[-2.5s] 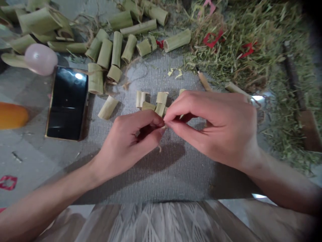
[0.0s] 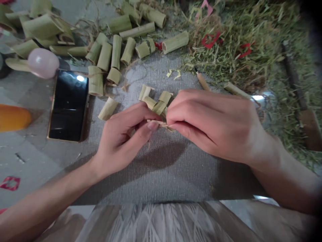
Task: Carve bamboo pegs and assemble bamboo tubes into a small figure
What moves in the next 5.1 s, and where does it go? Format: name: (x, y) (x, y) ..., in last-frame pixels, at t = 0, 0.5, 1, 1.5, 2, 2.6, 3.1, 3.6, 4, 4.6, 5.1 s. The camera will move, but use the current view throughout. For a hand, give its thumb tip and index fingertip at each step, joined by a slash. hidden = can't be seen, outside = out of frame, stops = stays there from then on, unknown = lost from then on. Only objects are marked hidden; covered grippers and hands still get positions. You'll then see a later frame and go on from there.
left hand: (160, 124)/(163, 130) (160, 127)/(162, 131) (157, 124)/(161, 130) (153, 124)/(158, 134) (157, 125)/(158, 128) (160, 130)/(164, 131) (162, 130)/(163, 131) (161, 128)/(161, 133) (164, 132)/(163, 132) (157, 126)/(160, 132) (160, 126)/(160, 131)
right hand: (169, 130)/(170, 134) (172, 128)/(169, 136) (170, 128)/(171, 138) (171, 128)/(171, 139) (171, 133)/(168, 140) (170, 122)/(175, 136) (165, 124)/(170, 136) (163, 123)/(168, 133) (164, 122)/(170, 133) (164, 123)/(168, 133) (166, 123)/(172, 132)

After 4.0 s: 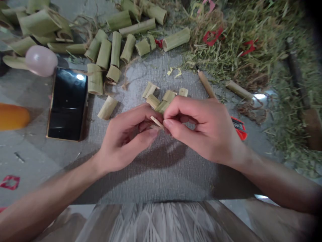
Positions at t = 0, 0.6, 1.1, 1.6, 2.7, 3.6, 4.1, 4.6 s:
thin bamboo peg: (157, 122) (153, 120) (154, 119) (152, 117) (151, 112) (155, 117) (154, 115) (153, 119)
left hand: (164, 131)/(163, 131) (158, 125)/(161, 131) (160, 125)/(161, 130) (154, 123)/(158, 127) (157, 113)/(156, 123) (161, 118)/(160, 126) (162, 121)/(158, 127) (157, 122)/(155, 132)
right hand: (165, 121)/(171, 132) (165, 123)/(169, 133) (167, 122)/(172, 131) (168, 129)/(173, 137) (165, 124)/(164, 131) (157, 120)/(177, 131) (155, 121)/(174, 132) (155, 126)/(175, 133)

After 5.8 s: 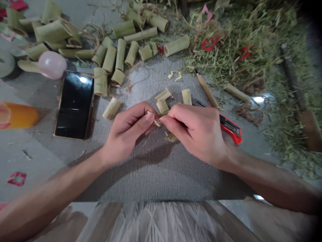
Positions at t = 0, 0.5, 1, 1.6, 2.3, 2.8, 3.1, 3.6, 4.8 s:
thin bamboo peg: (154, 120) (150, 115) (163, 120) (163, 120) (165, 124) (169, 127) (169, 127) (168, 123) (180, 128)
short piece of twine: hidden hidden (157, 134) (158, 138) (159, 144) (162, 141) stops
left hand: (157, 115)/(153, 127) (151, 106)/(153, 122) (162, 117)/(165, 134) (166, 125)/(169, 130) (168, 126)/(171, 129) (168, 127)/(171, 136) (167, 127)/(168, 138) (166, 124)/(174, 130) (157, 120)/(162, 115)
right hand: (161, 119)/(175, 131) (159, 126)/(175, 140) (166, 112)/(171, 125) (167, 112)/(174, 125) (169, 109)/(175, 122) (169, 108)/(176, 120) (169, 108)/(176, 120) (169, 105)/(177, 117) (183, 122)/(186, 129)

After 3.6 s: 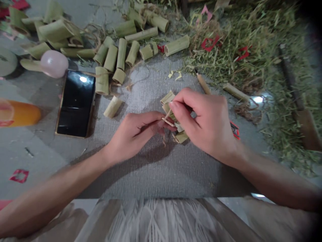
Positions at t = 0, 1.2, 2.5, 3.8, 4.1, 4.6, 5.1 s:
thin bamboo peg: (168, 122) (180, 126) (187, 128) (174, 146) (175, 147) (174, 146) (180, 152)
short pale bamboo tube: (113, 107) (113, 107) (164, 137) (168, 148) (168, 151) (168, 149) (172, 154)
left hand: (166, 123)/(174, 129) (158, 119)/(162, 114) (171, 144)/(165, 124) (175, 153)/(174, 149) (175, 154)/(174, 154) (176, 156)/(177, 152) (176, 166)/(177, 146)
right hand: (170, 104)/(176, 116) (183, 120)/(185, 128) (191, 130)/(191, 135) (180, 143)/(180, 150) (181, 143)/(182, 152) (182, 146)/(178, 154) (188, 155)/(186, 164)

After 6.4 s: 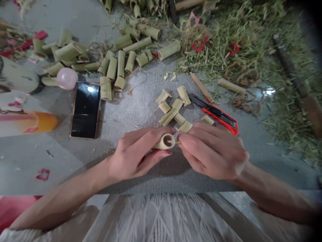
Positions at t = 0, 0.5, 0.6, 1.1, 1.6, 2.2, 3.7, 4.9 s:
thin bamboo peg: (174, 142) (173, 145) (173, 147) (173, 155) (173, 154) (169, 157) (169, 159) (171, 158)
short pale bamboo tube: (166, 141) (168, 143) (168, 147) (169, 155) (170, 154) (167, 157) (166, 159) (162, 156)
curved bamboo piece with a hole: (184, 95) (184, 95) (184, 95) (184, 95) (184, 95) (184, 95) (184, 95) (188, 90)
left hand: (174, 156)/(177, 137) (173, 157)/(177, 139) (176, 161)/(178, 141) (179, 172)/(178, 148) (174, 168)/(180, 147) (179, 170)/(172, 156) (180, 175)/(175, 158) (171, 167)/(171, 160)
right hand: (180, 141)/(180, 150) (181, 143)/(181, 153) (181, 146)/(179, 153) (182, 153)/(180, 159) (180, 151)/(180, 159) (175, 155)/(179, 163) (174, 158)/(181, 169) (190, 97)/(182, 92)

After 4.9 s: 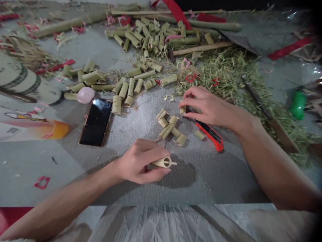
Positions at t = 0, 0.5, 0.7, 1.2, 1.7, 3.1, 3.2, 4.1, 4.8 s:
thin bamboo peg: (171, 163) (159, 145) (153, 129) (152, 125) (154, 125) (156, 129) (156, 129) (158, 139) (154, 141)
short pale bamboo tube: (163, 162) (150, 145) (145, 133) (144, 133) (146, 133) (150, 134) (150, 134) (156, 140) (153, 141)
curved bamboo piece with a hole: (184, 110) (176, 128) (165, 131) (160, 130) (165, 127) (162, 135) (163, 135) hidden hidden
left hand: (171, 171)/(171, 166) (159, 153)/(161, 144) (151, 135)/(151, 135) (147, 129)/(151, 130) (145, 127)/(153, 130) (153, 132)/(153, 132) (153, 132)/(154, 132) (157, 140)/(163, 139) (150, 144)/(157, 145)
right hand: (185, 115)/(179, 111) (185, 133)/(181, 118) (174, 138)/(163, 127) (168, 137)/(157, 125) (162, 135)/(161, 118) (159, 136)/(157, 127) (159, 135)/(158, 128) (167, 140)/(160, 143) (165, 144)/(161, 148)

